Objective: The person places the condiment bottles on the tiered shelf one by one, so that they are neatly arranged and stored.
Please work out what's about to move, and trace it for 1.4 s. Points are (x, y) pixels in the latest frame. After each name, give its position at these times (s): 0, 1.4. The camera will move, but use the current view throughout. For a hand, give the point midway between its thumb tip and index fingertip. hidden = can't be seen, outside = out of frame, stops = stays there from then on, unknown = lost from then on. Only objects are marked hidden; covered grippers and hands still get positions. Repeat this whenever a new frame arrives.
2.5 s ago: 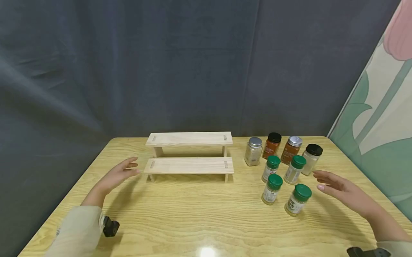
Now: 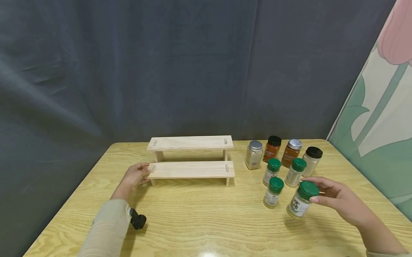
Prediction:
green-capped spice bottle: (302, 199) (243, 172)
right hand: (311, 187) (250, 160)

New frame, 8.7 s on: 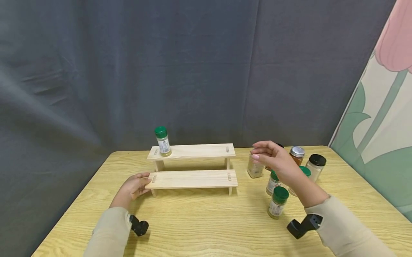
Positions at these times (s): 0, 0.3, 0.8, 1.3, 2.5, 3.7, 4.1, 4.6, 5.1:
green-capped spice bottle: (277, 203) (277, 203) (277, 203) (277, 203) (272, 201) (263, 189) (251, 180) (231, 169) (212, 161)
right hand: (257, 151) (271, 161) (289, 178) (289, 188) (283, 192) (270, 176) (257, 167) (238, 158) (218, 150)

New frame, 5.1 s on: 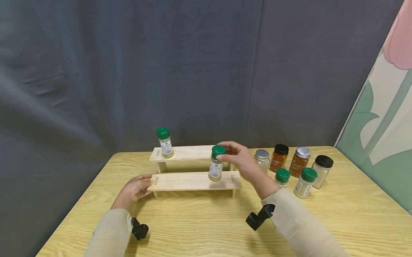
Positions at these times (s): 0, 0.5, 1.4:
green-capped spice bottle: (217, 163) (204, 153) (188, 141)
right hand: (222, 152) (208, 142) (191, 129)

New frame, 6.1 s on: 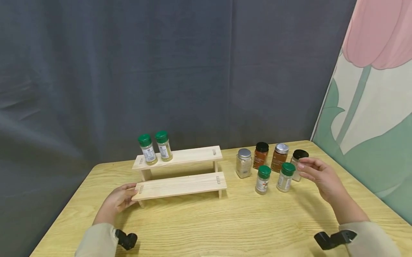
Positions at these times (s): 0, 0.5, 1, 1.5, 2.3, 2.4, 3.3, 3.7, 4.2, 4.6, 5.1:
green-capped spice bottle: (285, 177) (285, 177) (285, 176) (288, 177) (291, 165) (290, 163) (255, 153) (243, 154) (228, 150) (217, 149) (204, 145)
right hand: (304, 164) (293, 168) (292, 167) (294, 165) (298, 154) (297, 152) (261, 142) (248, 142) (232, 139) (220, 137) (206, 134)

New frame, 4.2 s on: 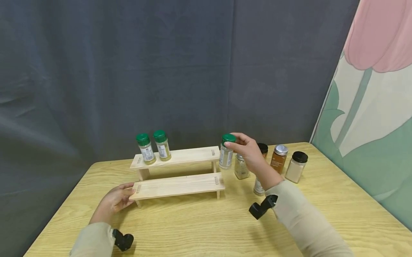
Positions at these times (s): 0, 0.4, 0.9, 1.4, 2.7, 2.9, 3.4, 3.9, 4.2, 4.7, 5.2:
green-capped spice bottle: (227, 151) (215, 150) (203, 146) (190, 146) (180, 144) stops
right hand: (231, 140) (219, 138) (205, 135) (191, 135) (180, 135) (182, 134) (195, 133) (208, 136) (214, 138) (234, 140) (256, 145)

